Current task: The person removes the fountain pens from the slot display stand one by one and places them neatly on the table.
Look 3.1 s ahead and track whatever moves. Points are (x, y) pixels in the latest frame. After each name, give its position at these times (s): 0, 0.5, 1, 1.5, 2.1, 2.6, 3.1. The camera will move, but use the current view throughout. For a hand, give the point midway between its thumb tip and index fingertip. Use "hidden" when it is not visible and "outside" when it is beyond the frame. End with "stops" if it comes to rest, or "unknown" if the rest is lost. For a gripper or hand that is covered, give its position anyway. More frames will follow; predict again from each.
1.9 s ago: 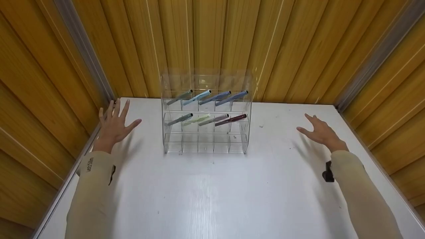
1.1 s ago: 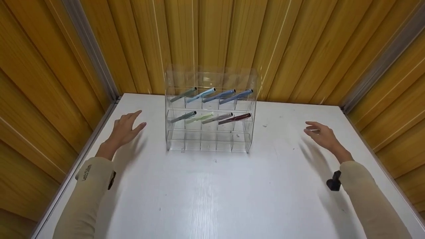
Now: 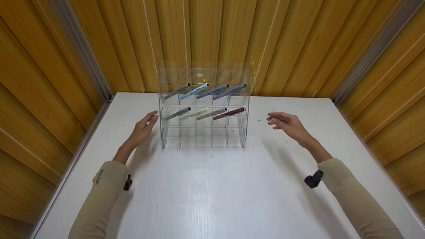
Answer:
dark red fountain pen: (228, 114) (228, 114) (228, 114) (228, 114) (229, 114) (233, 112) (239, 109)
right hand: (273, 120) (259, 124) (250, 120) (245, 115) (237, 115) (241, 112) (247, 108)

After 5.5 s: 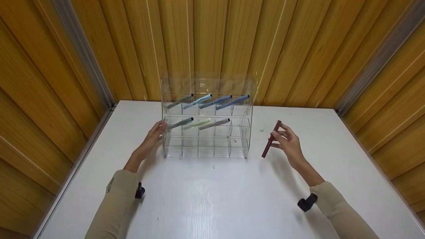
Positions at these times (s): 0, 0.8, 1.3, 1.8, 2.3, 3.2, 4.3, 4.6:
dark red fountain pen: (272, 139) (266, 150) (263, 154) (261, 158) stops
right hand: (278, 130) (269, 141) (265, 145) (262, 150) (260, 150) (261, 151) (259, 144) (250, 143)

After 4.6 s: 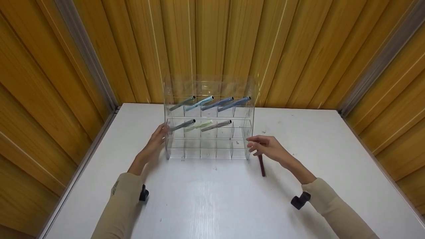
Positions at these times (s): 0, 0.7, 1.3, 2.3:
right hand: (252, 145) (235, 132) (225, 132) (225, 125)

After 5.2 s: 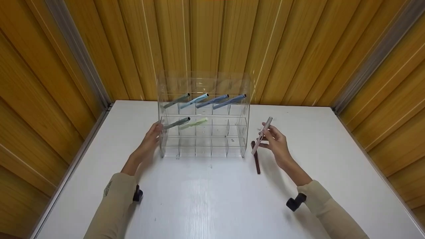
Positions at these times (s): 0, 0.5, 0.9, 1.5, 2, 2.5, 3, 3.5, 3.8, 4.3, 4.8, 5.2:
pale pinkish-gray fountain pen: (262, 135) (268, 140) (270, 141) (270, 149) (268, 153) (266, 158) stops
right hand: (267, 128) (271, 133) (273, 135) (272, 143) (271, 147) (269, 152) (268, 151) (271, 149) (269, 146) (256, 144) (241, 137) (227, 129)

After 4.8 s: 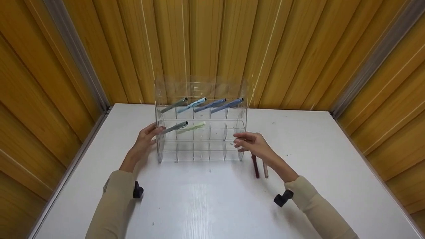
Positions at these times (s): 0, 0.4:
right hand: (238, 141) (225, 133)

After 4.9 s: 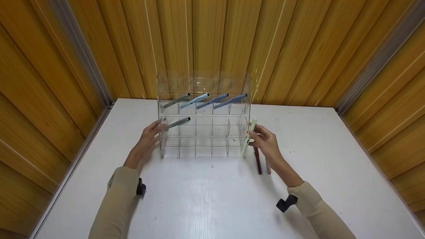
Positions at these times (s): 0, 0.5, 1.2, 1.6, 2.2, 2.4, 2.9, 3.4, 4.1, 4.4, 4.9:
light green fountain pen: (249, 138) (260, 143) (271, 148) (275, 149) (278, 154) (278, 155) stops
right hand: (252, 130) (264, 134) (273, 139) (277, 141) (281, 146) (281, 146) (278, 150) (278, 148) (273, 142) (259, 141) (240, 138)

